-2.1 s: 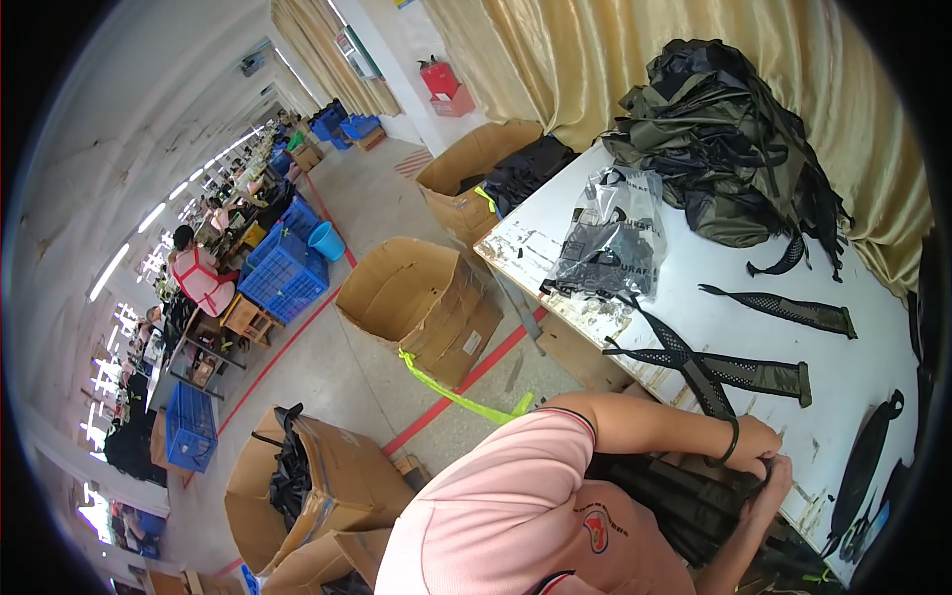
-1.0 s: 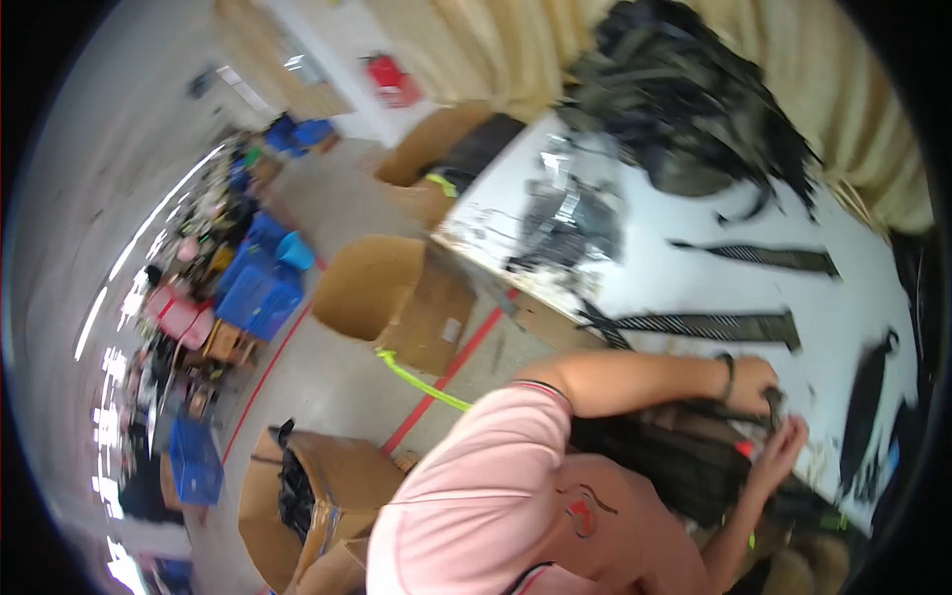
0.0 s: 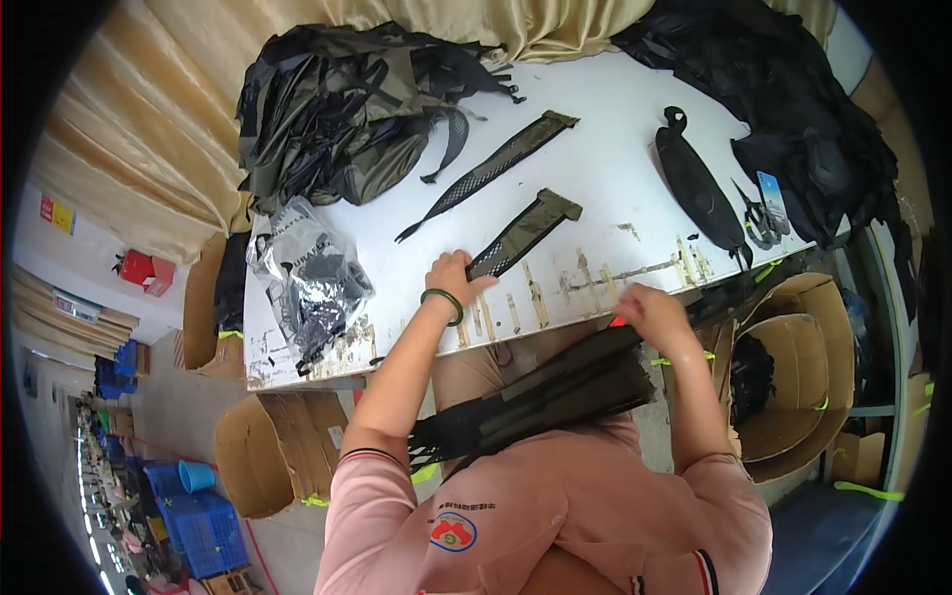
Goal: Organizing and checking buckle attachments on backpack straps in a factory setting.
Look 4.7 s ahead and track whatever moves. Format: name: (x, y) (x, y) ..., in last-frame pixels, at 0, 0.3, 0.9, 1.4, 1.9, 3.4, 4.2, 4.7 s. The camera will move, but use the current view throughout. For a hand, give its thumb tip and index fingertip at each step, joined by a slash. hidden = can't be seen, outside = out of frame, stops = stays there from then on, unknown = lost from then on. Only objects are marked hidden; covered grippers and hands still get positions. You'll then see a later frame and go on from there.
olive and black mesh strap: (503, 253) (527, 274) (534, 320) (527, 349) (542, 366) (532, 385) (505, 400) (500, 398)
olive and black mesh strap: (488, 170) (488, 170) (488, 170) (488, 170) (488, 170) (488, 170) (494, 175) (505, 270)
left hand: (491, 281)/(468, 271) (504, 316)/(487, 303) (512, 349)/(500, 335) (556, 326)/(546, 325) (560, 340)/(553, 337) (555, 315)/(548, 340) (434, 242)/(428, 238) (457, 340)/(459, 338)
right hand: (620, 321)/(632, 312) (577, 256)/(583, 233) (591, 280)/(601, 271) (569, 313)/(570, 305) (571, 322)/(570, 333) (593, 365)/(586, 346) (569, 414)/(564, 411) (564, 426)/(560, 421)

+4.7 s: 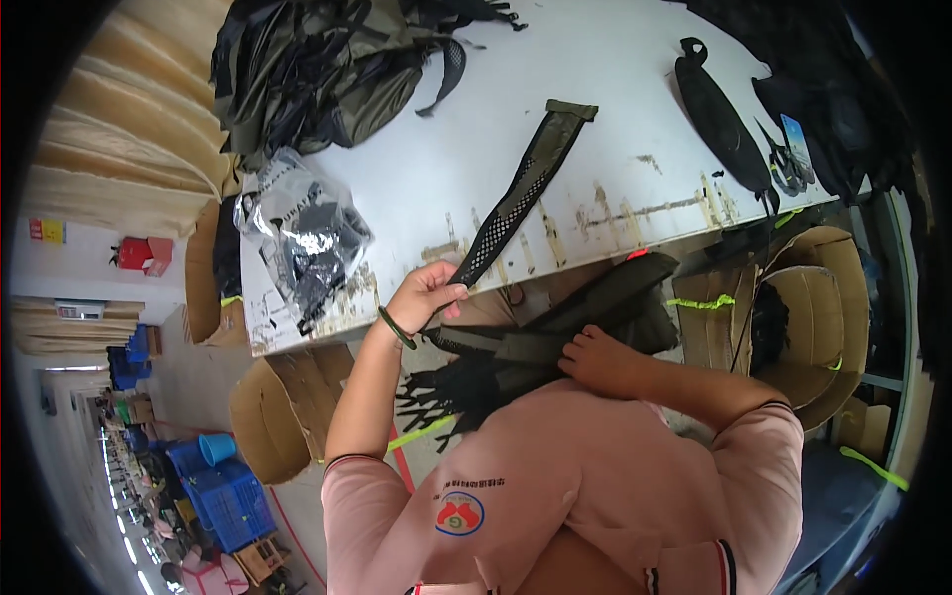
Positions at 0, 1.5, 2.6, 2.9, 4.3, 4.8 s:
olive and black mesh strap: (513, 208) (556, 317) (530, 343) (523, 346) (540, 336) (550, 345)
bundle of olive and black mesh straps: (528, 372) (528, 372) (528, 372) (528, 372) (568, 341) (570, 339)
left hand: (464, 288)/(466, 285) (577, 279)/(574, 270) (569, 303)/(562, 295) (546, 296)/(554, 284) (542, 303)/(548, 296) unknown
right hand: (582, 376)/(577, 370) (602, 273)/(604, 242) (585, 270)/(589, 282) (573, 319)/(551, 309) (617, 380)/(646, 353) (637, 372)/(639, 360)

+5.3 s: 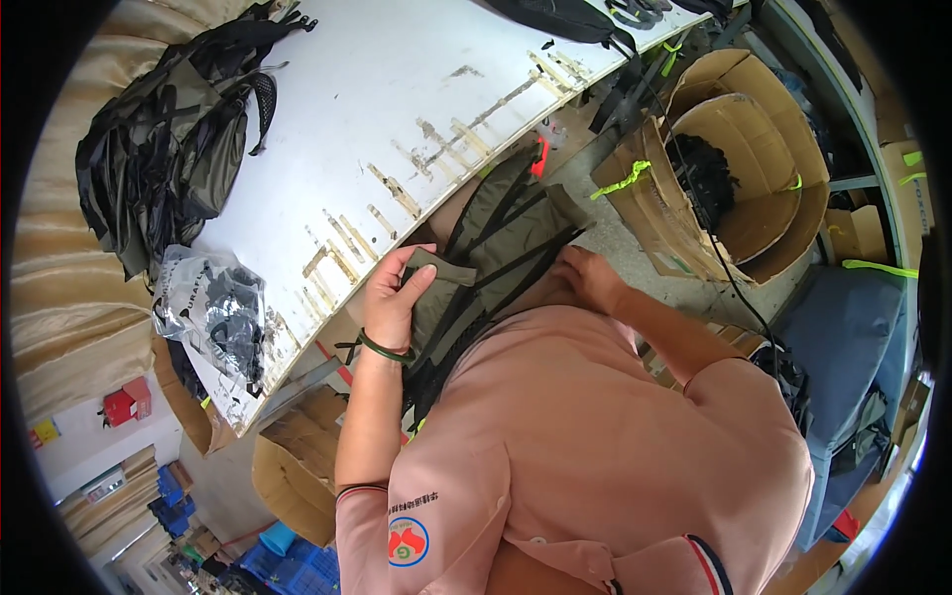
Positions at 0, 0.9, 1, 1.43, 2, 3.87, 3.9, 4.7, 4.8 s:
bundle of olive and black mesh straps: (491, 271) (452, 294) (439, 311) (449, 324) (371, 272) (320, 152) stops
left hand: (431, 270)/(429, 248) (442, 355)/(393, 302) (451, 371)/(394, 310) (446, 386)/(390, 330) (355, 326)/(330, 303) (316, 281)/(314, 278) (319, 280)/(317, 277) (271, 334)/(260, 336) (265, 342)/(259, 341)
right hand: (557, 275)/(561, 264) (500, 217)/(484, 177) (467, 278)/(426, 234) (530, 309)/(460, 286) (459, 220)/(388, 208) (350, 247)/(328, 228) (343, 257)/(325, 241) (334, 269)/(333, 269) (332, 270)/(332, 267)

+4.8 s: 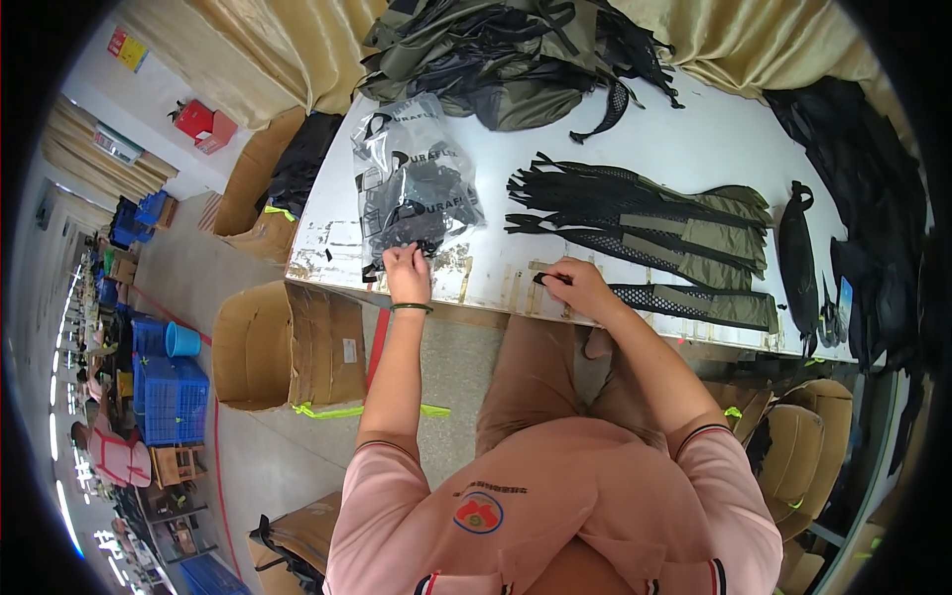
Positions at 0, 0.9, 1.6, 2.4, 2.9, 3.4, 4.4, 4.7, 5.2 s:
olive and black mesh strap: (666, 300) (679, 306) (678, 308) (668, 301) (671, 307) (581, 402) stops
olive and black mesh strap: hidden hidden hidden hidden (647, 250) (651, 261) (654, 304) (653, 301) (662, 304)
black plastic buckle: (415, 248) (549, 288) (554, 288) (570, 280) (568, 300) (483, 393) stops
left hand: (419, 254)/(414, 246) (539, 278)/(544, 282) (541, 276)/(544, 282) (568, 296)/(562, 285) (571, 318)/(567, 299) (499, 365)/(493, 349) (462, 268)/(452, 262) (449, 253)/(430, 233) (469, 239)/(463, 224)
right hand: (547, 283)/(545, 280) (566, 297)/(559, 291) (566, 295)/(561, 285) (568, 292)/(580, 277) (571, 286)/(568, 289) (607, 263)/(608, 246) (538, 295)/(536, 286) stops

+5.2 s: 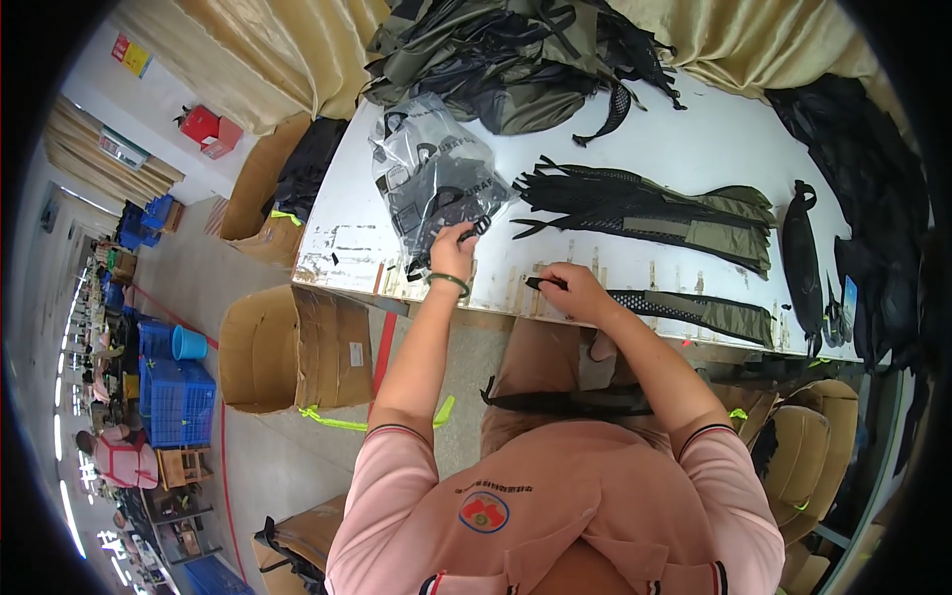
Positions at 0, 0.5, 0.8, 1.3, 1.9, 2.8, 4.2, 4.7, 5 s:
olive and black mesh strap: (666, 305) (674, 305) (679, 307) (684, 309) (684, 306) (689, 304) (689, 307) (612, 363) (612, 363)
olive and black mesh strap: hidden hidden hidden hidden hidden hidden hidden (669, 196) (643, 244)
black plastic buckle: (463, 237) (452, 241) (531, 269) (546, 290) (556, 293) (560, 289) (579, 302) (494, 381) hidden
black plastic buckle: (482, 225) (505, 241) stops
left hand: (475, 240)/(469, 226) (471, 240)/(463, 232) (521, 264)/(531, 262) (539, 275)/(551, 280) (553, 282)/(566, 286) (557, 279)/(561, 281) (580, 319)/(583, 307) (504, 345)/(497, 333) (568, 281)/(574, 267)
right hand: (546, 289)/(543, 285) (550, 282)/(548, 281) (562, 276)/(557, 278) (566, 298)/(558, 296) (573, 300)/(569, 292) (582, 297)/(576, 290) (585, 291)/(584, 296) (668, 212)/(667, 203) (660, 256)/(657, 249)

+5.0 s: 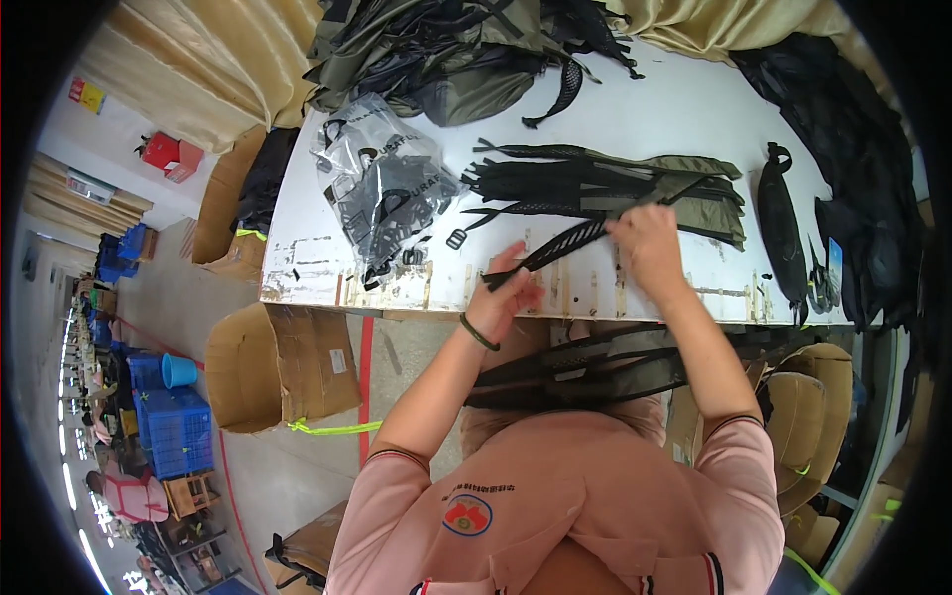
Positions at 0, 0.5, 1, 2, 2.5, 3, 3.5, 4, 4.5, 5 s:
olive and black mesh strap: (602, 226) (615, 297) (631, 276) (636, 284) (643, 285) (645, 281) (639, 279) (648, 281) stops
black plastic buckle: (455, 238) (455, 238) (455, 238) (496, 275) (506, 280) (509, 285) (532, 277) (547, 269) (554, 270) (553, 278)
left hand: (525, 273)/(532, 257) (483, 282)/(480, 278) (491, 283)/(487, 280) (482, 264)/(497, 269) (496, 266)/(511, 272) (505, 269)/(516, 269) (534, 255)/(528, 260) (548, 277)/(544, 273) (557, 288)/(552, 281) (567, 291)/(557, 272)
right hand: (622, 236)/(618, 230) (606, 308)/(608, 299) (518, 290)/(513, 279) (516, 280)/(507, 278) (523, 286)/(515, 284) (524, 286)/(514, 277) (541, 278)/(544, 269) (554, 277)/(570, 264) (559, 287)/(576, 277) (566, 263)/(566, 254)

